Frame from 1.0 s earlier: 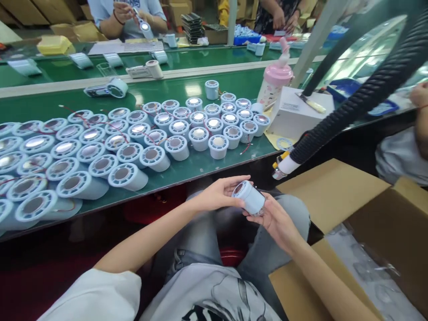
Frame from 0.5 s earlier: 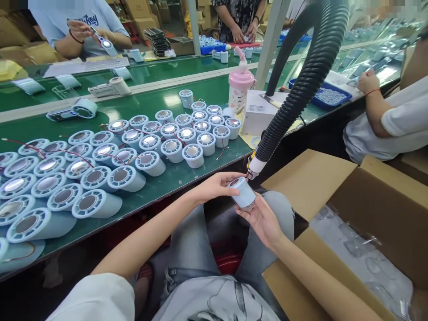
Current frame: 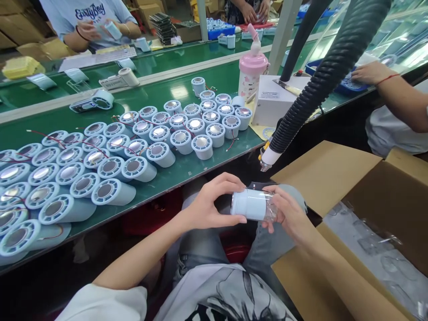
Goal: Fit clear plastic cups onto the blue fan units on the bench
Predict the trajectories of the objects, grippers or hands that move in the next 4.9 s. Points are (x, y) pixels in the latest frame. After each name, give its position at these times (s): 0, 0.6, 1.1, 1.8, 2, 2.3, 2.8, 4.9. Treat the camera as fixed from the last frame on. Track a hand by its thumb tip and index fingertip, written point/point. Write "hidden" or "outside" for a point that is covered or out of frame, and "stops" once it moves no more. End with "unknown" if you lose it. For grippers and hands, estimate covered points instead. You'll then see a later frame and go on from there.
light blue fan unit: (249, 205) (248, 211) (251, 218) (247, 216) (245, 217) (243, 218) (242, 223) (153, 66)
clear plastic cup: (265, 207) (272, 211) (258, 219) (251, 217) (249, 218) (247, 218) (245, 223) (153, 68)
left hand: (246, 227)/(249, 194) (245, 232)/(252, 232) (246, 249)/(255, 199) (245, 238)/(245, 197) (242, 233)/(242, 196) (237, 246)/(246, 196) (236, 250)/(241, 188) (175, 63)/(172, 60)
right hand: (270, 193)/(262, 194) (277, 197)/(266, 197) (265, 204)/(257, 204) (265, 220)/(259, 197) (262, 231)/(250, 217) (261, 225)/(251, 203) (257, 240)/(255, 208) unknown

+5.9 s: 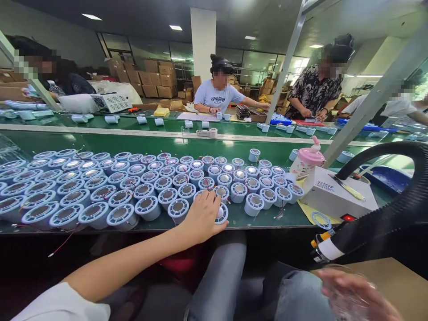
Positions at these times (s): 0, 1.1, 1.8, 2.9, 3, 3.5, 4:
light blue fan unit: (219, 214) (264, 283) (266, 281) (269, 291) (270, 293) (274, 288) (280, 280)
clear plastic cup: (344, 290) (273, 283) (273, 281) (276, 294) (277, 295) (281, 291) (287, 283)
left hand: (225, 221)/(218, 209) (266, 318)/(277, 265) (265, 316)/(272, 254) outside/(277, 266) outside/(277, 267) outside/(281, 265) (282, 308)/(284, 261)
right hand: (333, 288)/(316, 265) (284, 273)/(297, 300) (278, 313)/(278, 273) (285, 283)/(277, 282) (286, 277)/(277, 286) (289, 266)/(279, 315) (309, 271)/(277, 282)

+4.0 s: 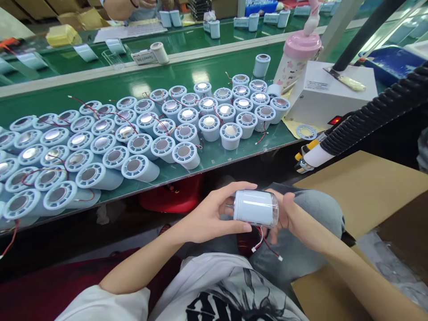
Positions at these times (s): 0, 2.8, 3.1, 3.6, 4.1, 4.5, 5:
light blue fan unit: (253, 208) (189, 49) stops
clear plastic cup: (259, 209) (190, 53) stops
light blue fan unit: (186, 155) (200, 181) (232, 212) (239, 205) (247, 206) (244, 208) (247, 211)
clear plastic cup: hidden (277, 214) (259, 197) (264, 205) (254, 207) (250, 208) (254, 212)
left hand: (254, 232)/(257, 189) (204, 182)/(206, 171) (244, 201)/(245, 203) (249, 235)/(255, 191) (249, 231)/(255, 187) (242, 236)/(248, 183) (241, 243)/(253, 186)
right hand: (282, 192)/(252, 206) (274, 229)/(261, 201) (259, 207)/(245, 192) (257, 206)/(262, 220) (264, 207)/(267, 210) (258, 226)/(253, 195) (266, 217)/(260, 196)

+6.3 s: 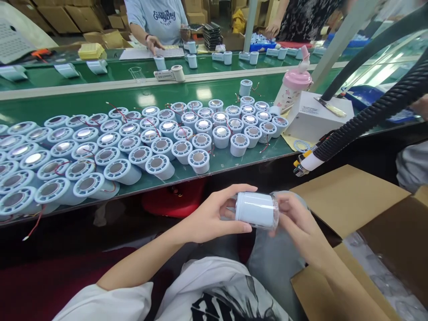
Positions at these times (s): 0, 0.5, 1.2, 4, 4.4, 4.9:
light blue fan unit: (255, 210) (254, 315) (262, 251) (216, 90) stops
clear plastic cup: (261, 211) (262, 312) (267, 251) (216, 92) stops
light blue fan unit: (199, 160) (199, 160) (199, 160) (203, 165) (256, 223) (261, 211)
clear plastic cup: hidden hidden hidden hidden (271, 200) (281, 201)
left hand: (254, 234)/(258, 192) outside/(262, 277) (257, 278)/(262, 217) (211, 165)/(201, 161) (259, 205)/(262, 210) (270, 216)/(268, 205)
right hand: (273, 210)/(268, 208) outside/(269, 291) (281, 261)/(260, 227) unknown

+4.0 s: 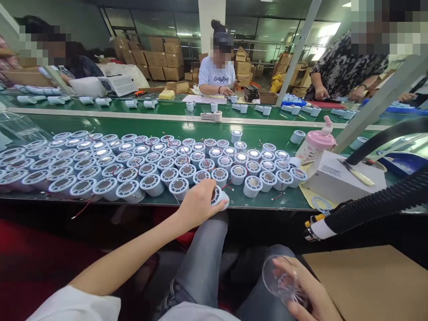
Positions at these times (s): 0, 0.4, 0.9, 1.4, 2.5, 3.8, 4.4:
light blue fan unit: (218, 197) (256, 276) (266, 264) (255, 253) (286, 261) (290, 273) (290, 275)
clear plastic cup: hidden (280, 256) (291, 262) (295, 270) (290, 264) (296, 277) (297, 279)
left hand: (226, 199)/(218, 192) (262, 258)/(265, 264) (272, 276)/(273, 262) (251, 217)/(260, 251) (284, 288)/(285, 247) (280, 311)/(296, 256) (280, 314)/(297, 258)

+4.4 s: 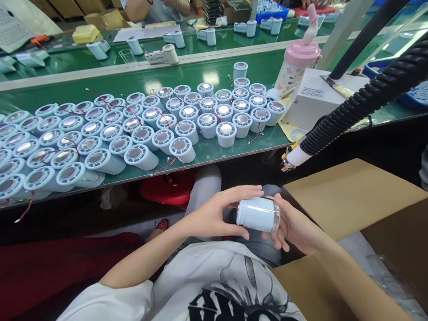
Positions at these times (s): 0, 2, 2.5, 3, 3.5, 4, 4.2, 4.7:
light blue fan unit: (256, 214) hidden (205, 67) stops
clear plastic cup: (263, 215) hidden (205, 69) stops
light blue fan unit: (182, 149) (182, 149) (182, 149) (185, 156) (217, 188) (234, 207) (240, 197) (252, 198)
clear plastic cup: hidden hidden hidden (296, 209) (260, 202) (256, 201) (262, 205) (257, 200)
right hand: (270, 192)/(262, 222) (322, 244)/(321, 242) unknown

